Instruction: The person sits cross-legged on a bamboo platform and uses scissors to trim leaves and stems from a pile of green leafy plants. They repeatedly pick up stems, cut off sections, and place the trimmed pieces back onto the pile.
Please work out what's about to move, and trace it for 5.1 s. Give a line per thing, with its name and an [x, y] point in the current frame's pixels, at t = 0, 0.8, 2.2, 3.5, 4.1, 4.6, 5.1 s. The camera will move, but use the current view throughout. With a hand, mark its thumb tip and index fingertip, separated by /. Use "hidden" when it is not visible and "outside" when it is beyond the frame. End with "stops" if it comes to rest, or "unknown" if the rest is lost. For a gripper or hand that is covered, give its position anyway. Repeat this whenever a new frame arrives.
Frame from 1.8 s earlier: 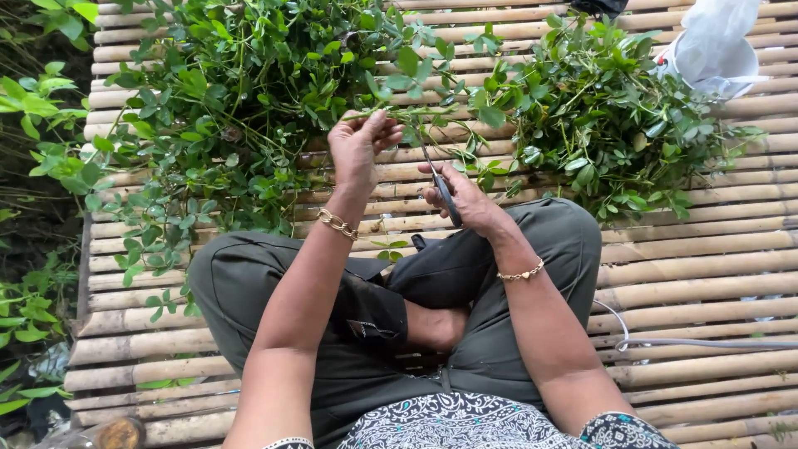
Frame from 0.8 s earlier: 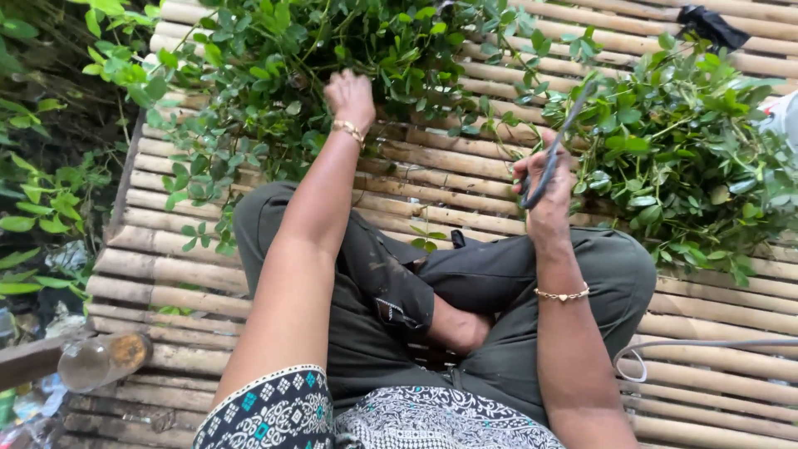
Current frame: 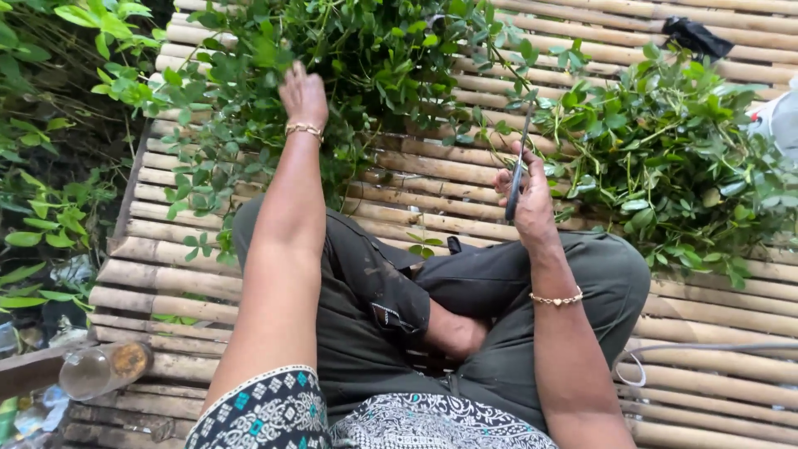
black-handled scissors: [519, 168] [513, 167] [534, 163] [516, 173] [511, 179] [505, 173] [525, 173]
curved leafy green stem: hidden [437, 39] [476, 79] [443, 128] [415, 57] [432, 50] [475, 70]
left hand: [312, 95]/[315, 90] [376, 73]/[380, 68] [427, 90]/[429, 88] [431, 112]/[440, 103] [369, 99]/[374, 91] [406, 102]/[409, 101] [421, 122]/[430, 127]
right hand: [503, 172]/[515, 144] [507, 185]/[500, 147] [529, 190]/[515, 147] [495, 193]/[500, 155] [490, 194]/[490, 165] [505, 196]/[482, 168] [556, 194]/[490, 172]

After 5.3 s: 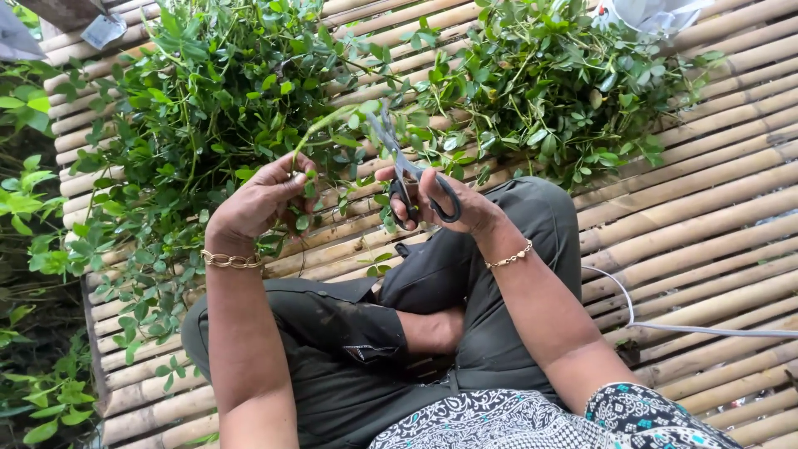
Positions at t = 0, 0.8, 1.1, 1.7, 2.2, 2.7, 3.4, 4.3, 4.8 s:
black-handled scissors: [404, 167] [389, 200] [399, 194] [420, 145] [392, 183] [453, 138] [462, 120] [402, 182] [411, 156]
curved leafy green stem: [329, 118] [354, 129] [373, 143] [359, 124] [345, 119] hidden hidden hidden hidden
long leafy green stem: hidden hidden hidden hidden hidden hidden [310, 96] [355, 123] [362, 117]
left hand: [303, 176]/[314, 176] [335, 164]/[323, 134] [345, 177]/[310, 103] [325, 156]/[331, 151] [332, 154]/[334, 150] [300, 157]/[307, 156] [298, 125]/[293, 125] [358, 149]/[345, 147] [242, 107]/[215, 85]
right hand: [430, 171]/[381, 175] [379, 223]/[369, 191] [382, 200]/[375, 181] [405, 163]/[403, 145] [382, 208]/[377, 181] [440, 129]/[431, 128] [442, 136]/[444, 113] [384, 199]/[379, 175] [399, 174]/[394, 155]

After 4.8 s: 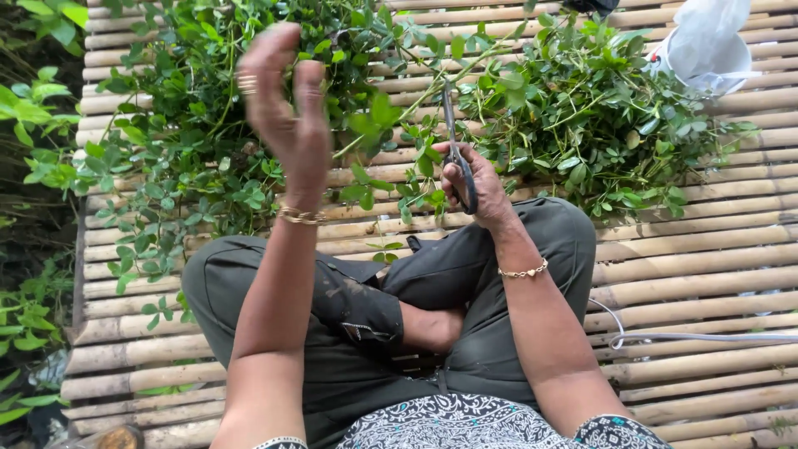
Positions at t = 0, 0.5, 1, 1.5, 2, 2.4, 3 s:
black-handled scissors: [455, 152] [484, 142] [480, 143] [444, 167] [550, 131] [495, 134] [473, 144]
long leafy green stem: [418, 102] [435, 94] [432, 102] [426, 111] hidden hidden hidden
thin leafy green vine: hidden hidden hidden hidden hidden [240, 88] [123, 48]
left hand: [319, 60]/[301, 31] [372, 124]/[368, 113] [381, 130]/[385, 132] [387, 133]/[391, 136] [378, 115]/[379, 107] [238, 110]/[238, 113] [90, 45]/[96, 52]
right hand: [440, 166]/[437, 148] [468, 145]/[468, 135] [465, 143]/[465, 136] [434, 172]/[429, 170] [536, 117]/[530, 120] [476, 145]/[493, 116] [463, 148]/[470, 122]

